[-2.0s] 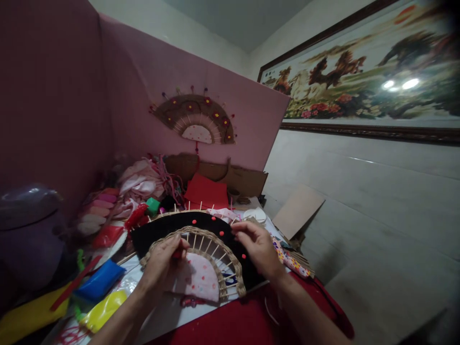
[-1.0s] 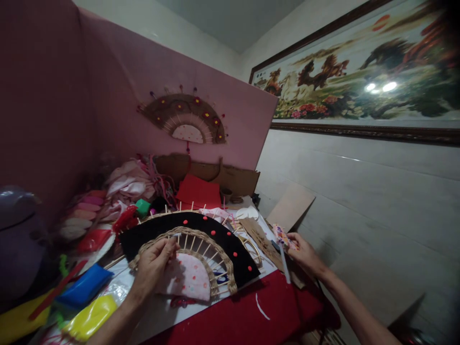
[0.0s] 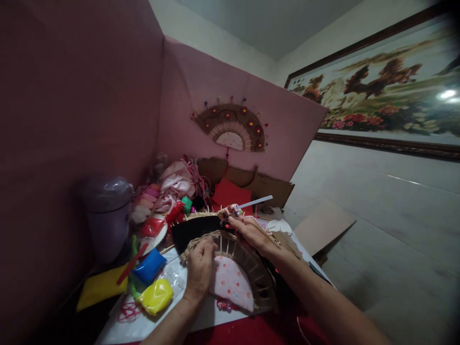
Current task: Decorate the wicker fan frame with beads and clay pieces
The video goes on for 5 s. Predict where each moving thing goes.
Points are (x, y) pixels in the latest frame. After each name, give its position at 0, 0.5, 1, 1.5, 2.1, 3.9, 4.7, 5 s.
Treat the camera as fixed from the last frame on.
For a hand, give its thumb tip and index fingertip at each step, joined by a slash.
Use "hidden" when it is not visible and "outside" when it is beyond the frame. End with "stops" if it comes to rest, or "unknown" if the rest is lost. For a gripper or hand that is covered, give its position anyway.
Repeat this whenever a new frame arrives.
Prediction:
floral hot glue gun: (230, 213) (220, 213) (219, 212) (220, 212) (222, 212) (309, 263) (319, 261) (319, 261)
right hand: (228, 216)/(236, 232) (219, 218)/(229, 233) (219, 217)/(227, 232) (219, 216)/(227, 232) (222, 214)/(224, 228) (318, 272)/(306, 256) (212, 208)/(212, 215) (208, 208)/(213, 214)

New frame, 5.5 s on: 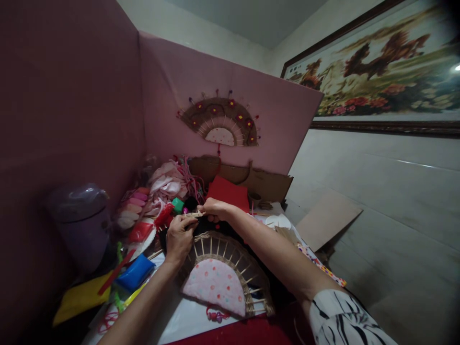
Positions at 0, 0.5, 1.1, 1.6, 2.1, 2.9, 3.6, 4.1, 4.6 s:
floral hot glue gun: (314, 260) (314, 260) (314, 260) (314, 260) (314, 260) (310, 258) (307, 258) (310, 257) (336, 245)
left hand: (196, 222)/(198, 221) (197, 221)/(200, 221) (190, 223)/(198, 215) (194, 230)/(200, 220) (187, 229)/(196, 216) (165, 207)/(167, 220) (173, 229)/(172, 225) (176, 231)/(175, 230) (194, 241)/(194, 232)
right hand: (197, 208)/(203, 214) (197, 207)/(203, 213) (196, 207)/(204, 213) (196, 206)/(202, 212) (199, 205)/(203, 211) (212, 196)/(212, 200) (313, 263)/(313, 260) (316, 269)/(311, 257) (326, 251)/(327, 259)

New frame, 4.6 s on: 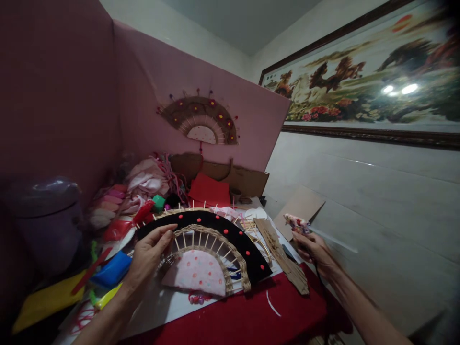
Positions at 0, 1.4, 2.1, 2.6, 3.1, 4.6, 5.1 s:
floral hot glue gun: (298, 226) (276, 252) stops
left hand: (175, 231)/(176, 225) (202, 263)/(198, 266) (202, 264)/(195, 267) (201, 268)/(193, 268) (189, 252)/(186, 250) (199, 259)/(197, 259) (199, 264)/(193, 261)
right hand: (291, 232)/(292, 239) (204, 270)/(198, 270) (202, 270)/(196, 271) (200, 274)/(196, 278) (203, 262)/(207, 269) (203, 262)/(197, 262) (202, 264)/(203, 268)

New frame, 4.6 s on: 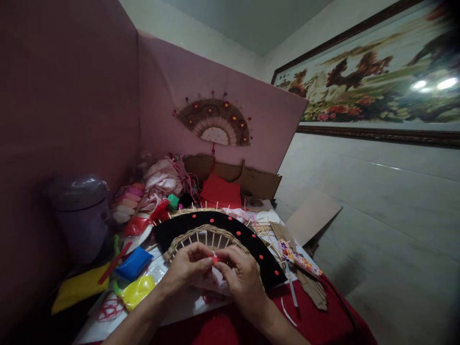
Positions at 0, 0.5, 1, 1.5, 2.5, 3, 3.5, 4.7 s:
floral hot glue gun: (296, 258) (296, 258) (296, 258) (296, 258) (296, 258) (288, 251) hidden (330, 232)
left hand: (215, 259)/(212, 259) (215, 264)/(209, 261) (212, 255)/(207, 252) (211, 254)/(211, 248) (219, 255)/(219, 269) (212, 248)/(214, 257) (214, 255)/(212, 255) (209, 243)/(206, 260)
right hand: (219, 262)/(213, 261) (217, 264)/(219, 269) (221, 262)/(217, 262) (226, 258)/(219, 263) (215, 267)/(220, 270) (287, 251)/(278, 246) unknown

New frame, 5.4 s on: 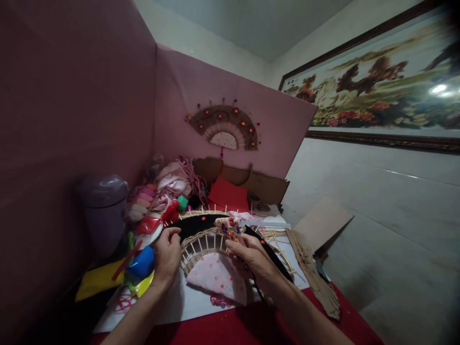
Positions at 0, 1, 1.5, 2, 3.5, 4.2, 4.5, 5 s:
floral hot glue gun: (229, 228) (205, 224) (205, 225) (205, 225) (208, 226) (213, 220) (210, 222) (252, 203)
right hand: (227, 239)/(233, 248) (203, 229)/(209, 247) unknown

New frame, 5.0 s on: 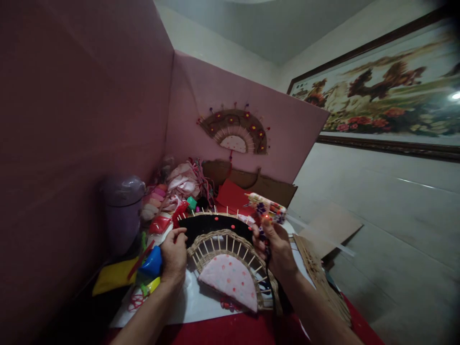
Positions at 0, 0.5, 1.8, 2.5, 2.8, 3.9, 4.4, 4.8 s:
wicker fan with black band: (226, 252) (230, 249) (228, 255) (236, 256) stops
floral hot glue gun: (267, 208) (335, 257) (329, 278) stops
left hand: (184, 235)/(186, 230) (188, 233)/(186, 227) (185, 233)/(185, 229) (188, 233)/(188, 229) (184, 227)/(183, 220) (199, 224)/(197, 223) (200, 230)/(199, 230) (199, 232)/(202, 234)
right hand: (263, 218)/(258, 229) (332, 264)/(326, 256) (216, 230)/(216, 235) (215, 230)/(214, 229) (221, 230)/(212, 232) (226, 235)/(209, 240) stops

